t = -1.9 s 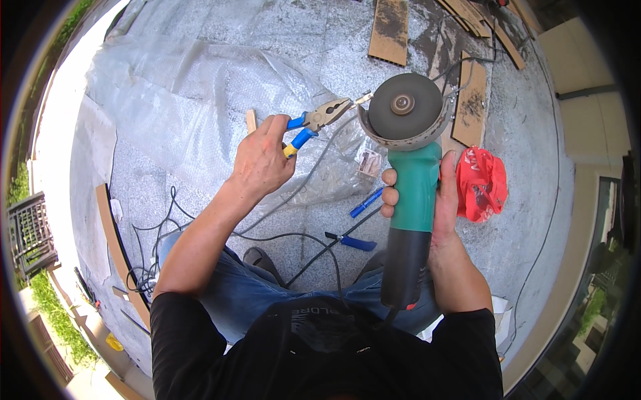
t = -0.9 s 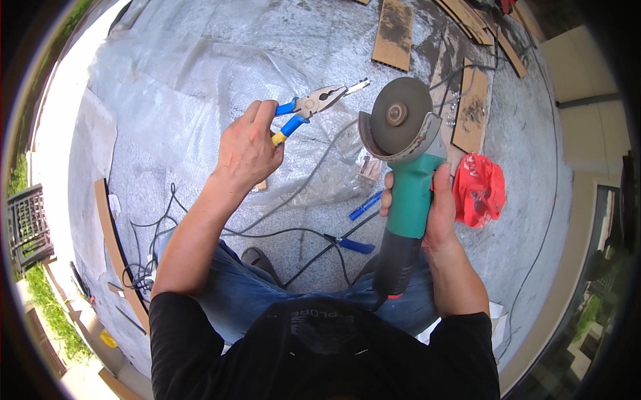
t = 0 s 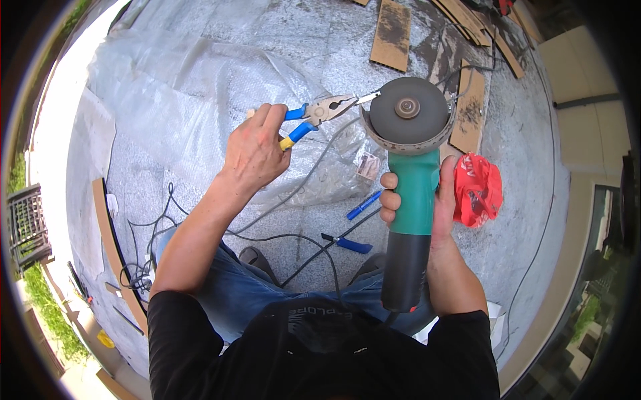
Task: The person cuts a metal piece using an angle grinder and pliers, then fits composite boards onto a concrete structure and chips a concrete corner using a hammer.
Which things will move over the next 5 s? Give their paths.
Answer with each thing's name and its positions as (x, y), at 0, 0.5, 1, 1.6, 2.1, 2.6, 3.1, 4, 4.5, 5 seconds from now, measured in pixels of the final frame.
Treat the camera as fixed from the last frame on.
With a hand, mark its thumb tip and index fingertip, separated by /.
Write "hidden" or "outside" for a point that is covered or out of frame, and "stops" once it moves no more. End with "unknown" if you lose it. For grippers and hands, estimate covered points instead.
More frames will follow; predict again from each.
green angle grinder: (413, 190) (413, 190) (416, 190) (418, 191) (413, 190) (430, 184) (412, 191) (416, 191) (427, 187) (422, 180)
blue and yellow pliers: (311, 116) (310, 116) (309, 114) (308, 114) (304, 111) (299, 107) (305, 113) (299, 110) (307, 125) (302, 129)
small metal clip: (369, 97) (370, 98) (370, 98) (368, 98) (363, 94) (357, 89) (364, 99) (360, 88) (348, 71) (343, 69)
right hand: (454, 158)/(395, 159) (453, 159)/(397, 160) (453, 159)/(397, 158) (456, 160)/(401, 157) (450, 157)/(393, 157) (473, 157)/(415, 150) (455, 163)/(391, 160) (458, 163)/(399, 166) (471, 168)/(408, 155) (460, 166)/(404, 152)

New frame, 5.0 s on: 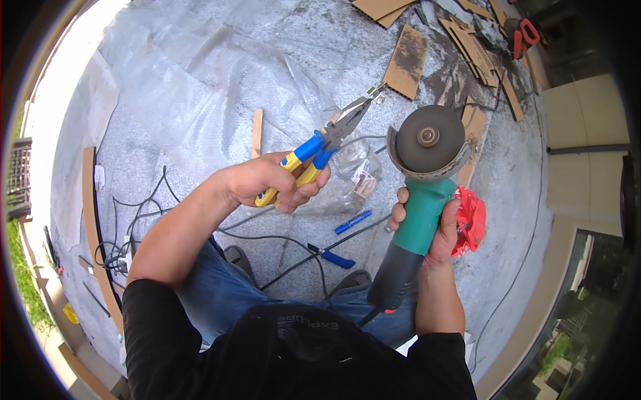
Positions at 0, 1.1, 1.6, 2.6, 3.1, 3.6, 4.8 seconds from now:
green angle grinder: (423, 207) (344, 194) (291, 157) (292, 166) stops
blue and yellow pliers: (325, 141) (200, 133) (175, 155) (249, 76) (314, 119) (310, 134) (315, 172)
small metal clip: (376, 93) hidden hidden hidden (369, 103) (351, 119) (353, 156)
blue marker pen: (353, 221) (353, 221) (353, 221) (357, 225) (402, 209) (302, 238) (273, 263)
left hand: (293, 198)/(314, 187) (207, 117)/(213, 96) (180, 119)/(184, 107) (250, 120)/(255, 107) (288, 142)/(295, 117) (290, 153)/(304, 132) (304, 192)/(312, 179)
right hand: (461, 199)/(410, 179) (346, 178)/(323, 185) (283, 153)/(285, 161) (350, 217)/(365, 218) (409, 195)/(417, 189) (315, 248)/(318, 244) (299, 274)/(298, 268)

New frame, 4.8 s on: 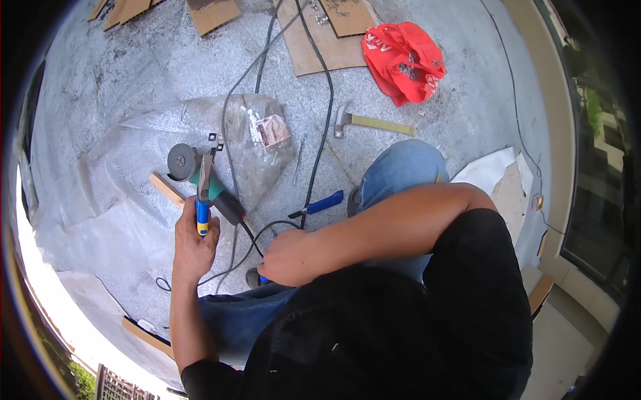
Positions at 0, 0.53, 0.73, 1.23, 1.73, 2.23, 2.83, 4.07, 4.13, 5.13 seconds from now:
blue and yellow pliers: (203, 196) (192, 197) (175, 191) (148, 215) (162, 194) (172, 220) (182, 201) (179, 214) stops
small metal clip: (215, 142) (197, 147) (160, 129) (116, 163) (144, 148) (150, 171) (164, 151) (158, 167) (157, 167) (159, 173)
blue marker pen: (264, 279) (272, 327) (277, 320) (271, 324) (268, 288) (408, 69) (394, 126) (404, 80) (408, 83) (431, 82)
red fabric bag: (403, 63) (403, 63) (403, 63) (403, 63) (403, 63) (415, 59) (394, 79) (392, 74) (394, 75) (414, 83)
left hand: (214, 220)/(207, 204) (204, 215)/(199, 204) (206, 211)/(200, 203) (189, 227)/(178, 216) (194, 218)/(187, 211) (207, 235)/(197, 230) (211, 221)/(204, 214) (209, 231)/(201, 222) stops
right hand: (284, 276)/(281, 269) (289, 317)/(284, 308) (298, 312)/(291, 303) (290, 311)/(285, 303) (246, 277)/(252, 258) (386, 72)/(399, 60) (388, 131)/(383, 121) (395, 84)/(397, 84) (397, 84)/(399, 84) (428, 87)/(432, 85)

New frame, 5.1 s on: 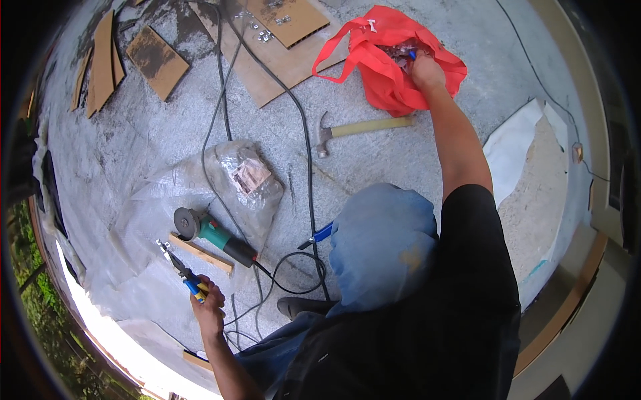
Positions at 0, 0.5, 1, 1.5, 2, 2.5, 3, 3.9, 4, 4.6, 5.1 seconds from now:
blue and yellow pliers: (187, 276) (188, 270) (193, 268) (193, 269) (197, 261) (182, 279) (166, 356) (226, 318) (254, 326) outside outside
small metal clip: (162, 246) (163, 240) (172, 236) (171, 237) (176, 229) (153, 244) (129, 344) (192, 290) (219, 303) outside outside
blue marker pen: (413, 55) (361, 13) (374, 40) (385, 70) (392, 91) (400, 123) (352, 126) (301, 146) (292, 182) hidden hidden
red fabric bag: (401, 60) (393, 57) (394, 57) (404, 62) (386, 65) stops
claw hammer: (361, 127) (361, 127) (361, 127) (361, 127) (361, 127) (361, 127) (343, 125) (342, 156) (353, 195) hidden hidden
left hand: (215, 285)/(209, 280) (215, 281)/(210, 276) (220, 279)/(215, 274) (219, 281)/(214, 275) (224, 275)/(219, 269) (215, 287)/(205, 279) (190, 351)/(183, 344) (247, 337)/(239, 328) (275, 341)/(271, 335) outside outside
right hand: (414, 61)/(419, 56) (352, 19)/(358, 15) (365, 62)/(370, 46) (382, 69)/(387, 62) (340, 90)/(340, 89) (386, 109)/(386, 96) (359, 126)/(354, 118) (307, 165)/(308, 144) (305, 206)/(306, 178) unknown

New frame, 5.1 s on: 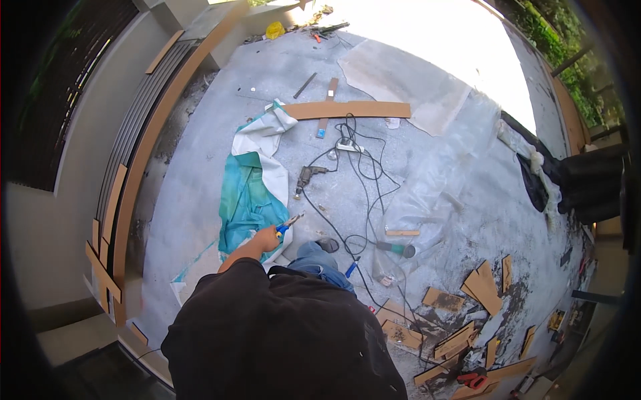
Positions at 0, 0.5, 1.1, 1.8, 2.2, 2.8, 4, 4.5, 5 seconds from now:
blue and yellow pliers: (283, 227) (326, 207) (376, 311) outside outside outside (138, 386) (126, 375) (119, 349)
small metal clip: (299, 216) (337, 198) hidden hidden outside outside (134, 377) (119, 364) (114, 340)
blue marker pen: hidden (266, 372) hidden hidden hidden hidden (129, 380) (120, 362) (120, 355)
claw hammer: hidden (279, 366) (232, 345) (230, 348) (240, 372) (197, 397) (148, 375) (140, 359) (137, 362)
left hand: (276, 239)/(274, 233) (308, 209)/(307, 205) (360, 308)/(362, 304) (352, 393)/(354, 393) outside outside (144, 389)/(144, 388) (128, 380)/(129, 379) (122, 354)/(122, 352)
right hand: (373, 345)/(374, 347) (286, 359)/(283, 361) (229, 342)/(244, 346) (231, 356)/(237, 359) (241, 382)/(242, 380) outside (141, 380)/(142, 375) (131, 365)/(135, 362) (131, 360)/(132, 359)

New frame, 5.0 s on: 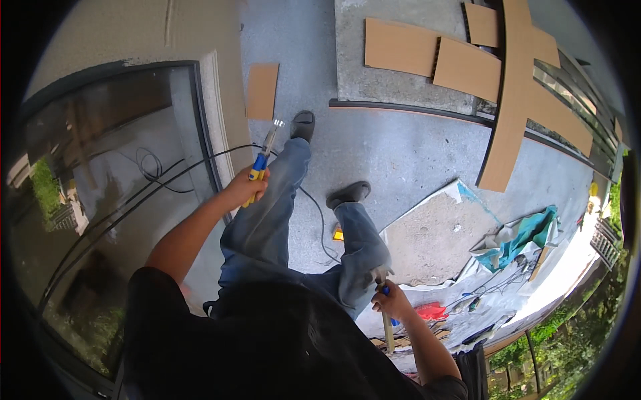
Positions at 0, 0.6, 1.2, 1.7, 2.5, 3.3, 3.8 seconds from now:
blue and yellow pliers: (261, 160) (296, 79) (296, 79) (291, 84) hidden (273, 87) (273, 87)
small metal clip: (277, 124) (312, 65) (316, 70) stops
blue marker pen: (388, 298) (379, 141) (361, 175) (361, 175) hidden hidden hidden
claw hammer: (385, 305) (391, 140) (396, 142) stops
long tan composite board: (514, 90) (514, 90) (514, 90) (514, 90) (450, 118) (381, 41) (363, 12)
left hand: (266, 185)/(267, 178) (290, 87)/(289, 81) (296, 86)/(292, 80) (287, 80)/(287, 75) (349, 0)/outside outside outside
right hand: (375, 296)/(376, 291) (386, 144)/(390, 140) (373, 176)/(378, 171) (521, 180)/(531, 184) (445, 178)/(444, 170) (343, 133)/(366, 120) (326, 72)/(340, 68)

